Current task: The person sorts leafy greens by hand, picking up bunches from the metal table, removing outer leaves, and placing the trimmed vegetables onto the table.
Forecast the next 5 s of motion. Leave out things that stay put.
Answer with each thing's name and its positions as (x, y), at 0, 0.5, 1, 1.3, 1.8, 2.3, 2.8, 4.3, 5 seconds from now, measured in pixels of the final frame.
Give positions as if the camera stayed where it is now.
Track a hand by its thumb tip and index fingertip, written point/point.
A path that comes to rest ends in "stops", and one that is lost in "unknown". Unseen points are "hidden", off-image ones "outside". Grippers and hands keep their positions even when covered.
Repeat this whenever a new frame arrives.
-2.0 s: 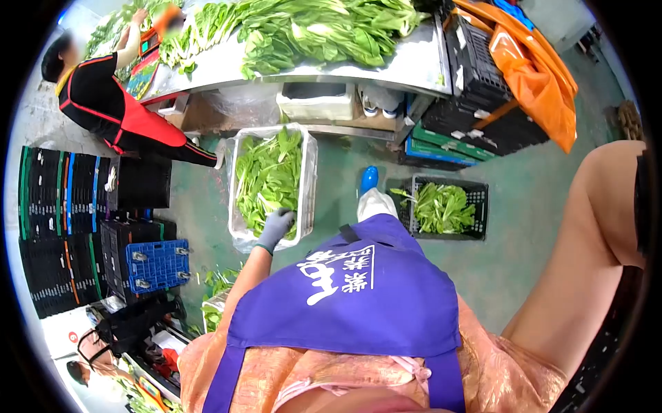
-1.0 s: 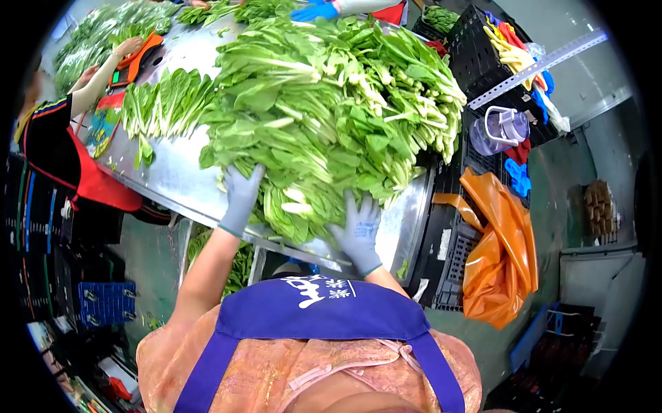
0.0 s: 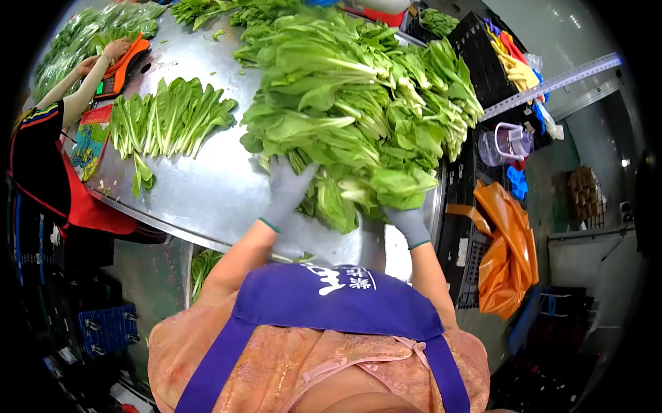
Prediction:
large heap of leafy greens: (346, 114) (359, 152) stops
bok choy plant with pale stalk: hidden hidden (380, 227) (431, 196) (384, 181) (439, 175) (393, 160) (384, 181) (420, 203)
left hand: (313, 165)/(279, 150) (266, 195)/(260, 179) (341, 224)/(352, 202) (351, 216)/(357, 203) (385, 220)/(384, 205) (396, 225)/(399, 224) (399, 210)/(388, 198) (393, 235)/(404, 207) (393, 232)/(397, 228)
right hand: (379, 202)/(385, 182) (407, 249)/(411, 234) (411, 240)/(412, 224) (439, 238)/(441, 222) (386, 219)/(389, 200) (425, 206)/(421, 190) (399, 222)/(403, 212) (404, 241)/(411, 222) (425, 239)/(426, 227)

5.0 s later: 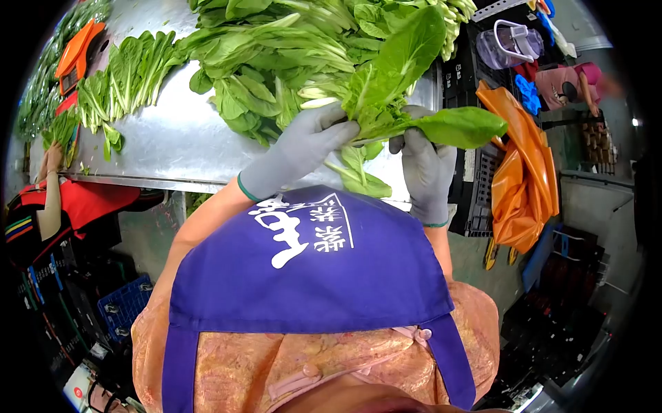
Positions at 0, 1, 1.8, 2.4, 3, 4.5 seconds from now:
bok choy plant with pale stalk: (393, 88) (465, 116) (391, 103) (320, 78) hidden hidden
bunch of trimmed bok choy: hidden hidden (297, 81) (288, 70) (291, 67) (325, 72)
left hand: (358, 127)/(366, 123) (339, 163)/(337, 140) (340, 123)/(345, 115) (345, 104)/(346, 106) (336, 112)/(347, 97) (357, 123)/(355, 112)
right hand: (406, 134)/(405, 117) (441, 122)/(439, 117) (418, 131)/(420, 122) (367, 115)/(362, 105) (418, 131)/(432, 127) (359, 128)/(362, 135)

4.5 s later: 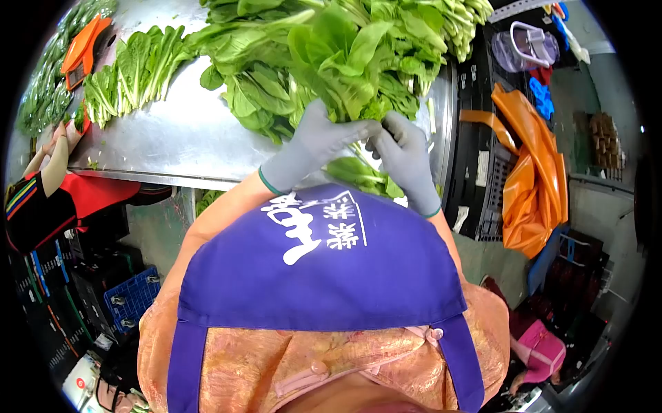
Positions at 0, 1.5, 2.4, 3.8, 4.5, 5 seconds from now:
bunch of trimmed bok choy: (341, 72) (322, 91) (243, 138) (307, 61) (286, 67) (257, 73)
left hand: (375, 126)/(372, 114) (342, 117)/(353, 112) (279, 174)/(274, 157) (343, 108)/(337, 89) (331, 122)/(329, 102) (314, 115)/(318, 94)
right hand: (375, 130)/(377, 137) (387, 133)/(373, 132) (337, 110)/(329, 100) (348, 120)/(352, 102) (345, 126)/(360, 112) (360, 134)/(368, 119)

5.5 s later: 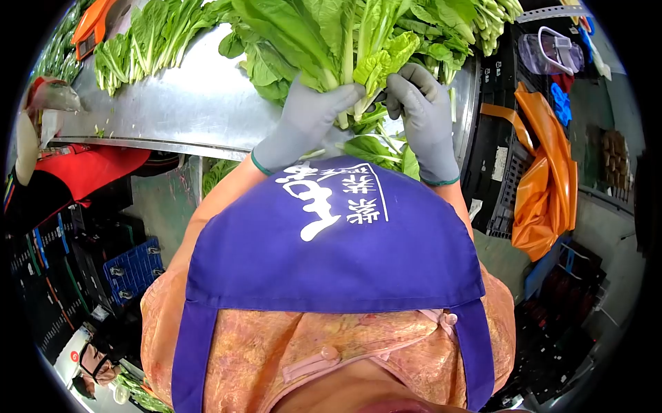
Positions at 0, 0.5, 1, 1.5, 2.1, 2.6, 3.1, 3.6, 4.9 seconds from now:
bunch of trimmed bok choy: (321, 46) (265, 44) (235, 44) (206, 54) (201, 55) (234, 32) (261, 11) (249, 6) (317, 52)
bok choy plant with broad leaves: hidden hidden hidden hidden (396, 65) outside outside outside (493, 0)
left hand: (358, 104)/(359, 80) (295, 71)/(307, 44) (267, 62)/(283, 41) (248, 68)/(256, 58) (245, 68)/(253, 56) (311, 74)/(325, 58) (336, 66)/(333, 53) (327, 51)/(334, 37) (338, 100)/(340, 83)
right hand: (393, 79)/(389, 87) (390, 128)/(387, 114) (376, 82)/(373, 70) (420, 40)/(409, 22) (410, 40)/(404, 10) (409, 55)/(407, 37) (354, 62)/(354, 24) (371, 57)/(362, 36) (439, 32)/(444, 21)

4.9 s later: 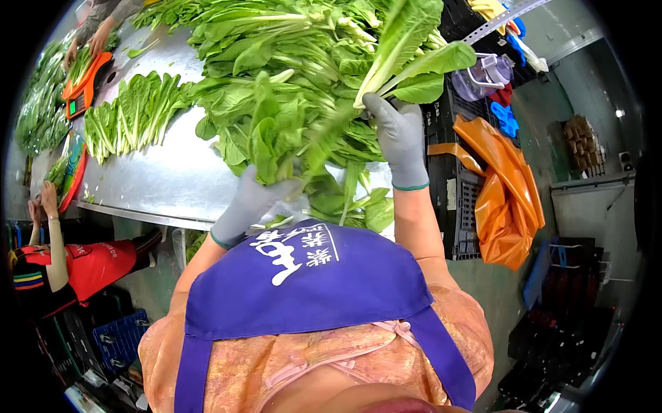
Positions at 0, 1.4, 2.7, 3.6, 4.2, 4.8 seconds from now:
bunch of trimmed bok choy: (274, 134) (219, 107) (114, 123) (167, 96) hidden hidden
bok choy plant with broad leaves: (403, 57) (286, 83) hidden hidden hidden hidden
left hand: (293, 172)/(294, 157) (272, 137)/(271, 126) (133, 140)/(127, 140) (164, 106)/(160, 94) (315, 221)/(318, 206) (339, 225)/(344, 208)
right hand: (363, 100)/(368, 88) (285, 129)/(284, 129) (325, 189)/(324, 174) (345, 196)/(341, 197) (345, 206)/(345, 196) (345, 168)/(341, 152)

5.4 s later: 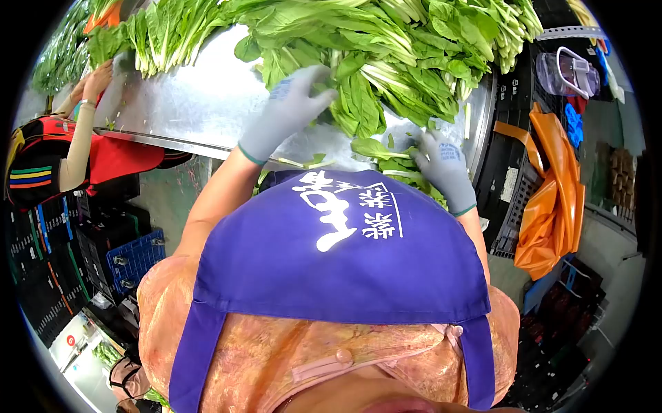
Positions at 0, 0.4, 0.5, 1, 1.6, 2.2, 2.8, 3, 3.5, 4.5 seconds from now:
slender bok choy plant: (357, 98) (349, 89) (353, 87) (414, 125) (459, 118) (490, 110) (434, 86) (426, 77) (395, 66) (409, 72)
left hand: (331, 93)/(324, 71) (343, 113)/(337, 85) (346, 123)/(345, 92) (379, 132)/(392, 88) (404, 139)/(408, 125) (405, 145)/(405, 122) (396, 125)/(393, 109) (400, 127)/(395, 109) (384, 116)/(376, 108) (390, 122)/(394, 99)
right hand: (412, 148)/(416, 133) (341, 106)/(362, 69) (350, 114)/(363, 77) (455, 148)/(442, 116) (418, 144)/(407, 145) (443, 141)/(442, 122) (412, 125)/(414, 115) (409, 125)/(416, 114) (401, 122)/(403, 105) (402, 119)/(404, 106)

